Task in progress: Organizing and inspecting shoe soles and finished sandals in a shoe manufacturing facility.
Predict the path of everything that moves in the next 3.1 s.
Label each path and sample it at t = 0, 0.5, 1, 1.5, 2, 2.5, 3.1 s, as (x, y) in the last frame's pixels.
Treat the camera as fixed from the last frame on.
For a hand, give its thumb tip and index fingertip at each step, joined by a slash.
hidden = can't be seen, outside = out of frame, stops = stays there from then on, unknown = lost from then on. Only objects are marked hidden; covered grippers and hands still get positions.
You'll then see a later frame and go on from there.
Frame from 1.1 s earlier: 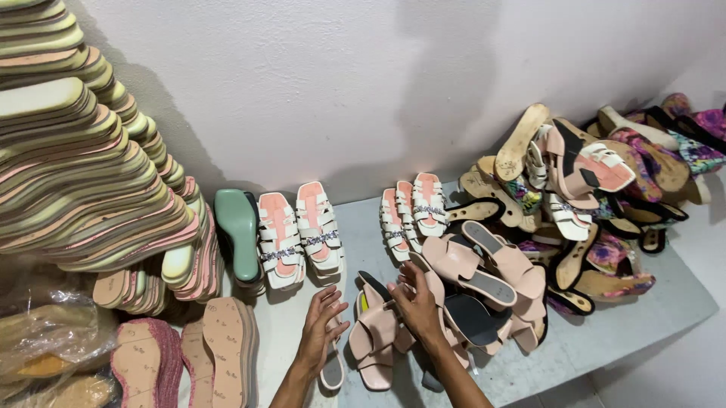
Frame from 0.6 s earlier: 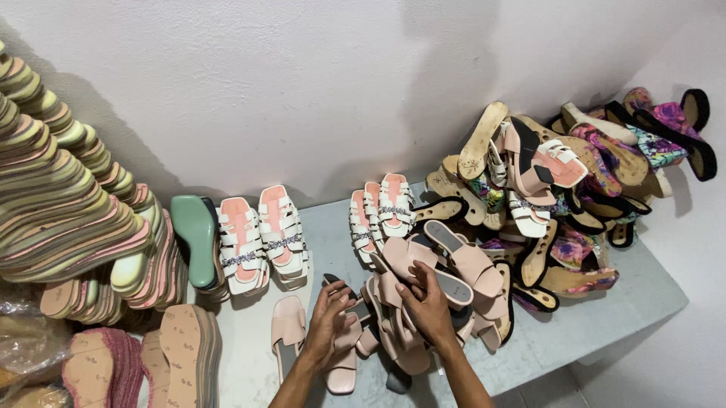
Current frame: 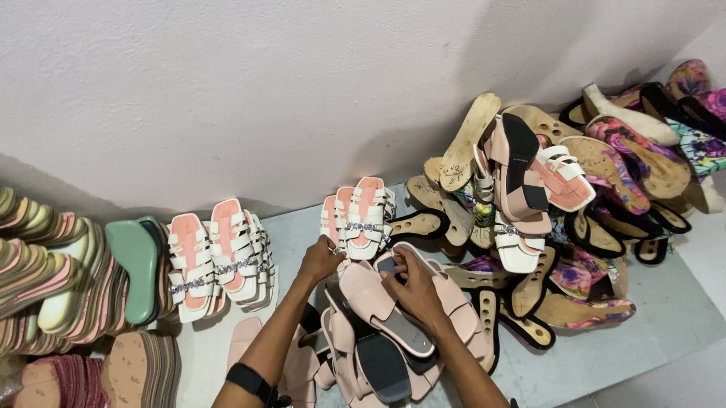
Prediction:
white strappy sandal with pink insole: (366, 218) (367, 216) (380, 241) (368, 279) (383, 295) (414, 296) (440, 238)
pair of white sandals with tan insoles: hidden hidden (364, 266) (386, 318) (382, 341) (377, 359) (364, 337)
left hand: (345, 254)/(330, 248) (360, 241)/(346, 236) (346, 257)/(344, 242) (285, 296)/(354, 286) (290, 310)/(332, 298) (368, 376)/(386, 348) (318, 348)/(342, 312)
right hand: (384, 274)/(398, 249) (391, 265)/(400, 243) (413, 240)/(415, 233) (413, 271)/(407, 256) (434, 291)/(432, 269) (459, 271)/(456, 266) (479, 272)/(468, 263)

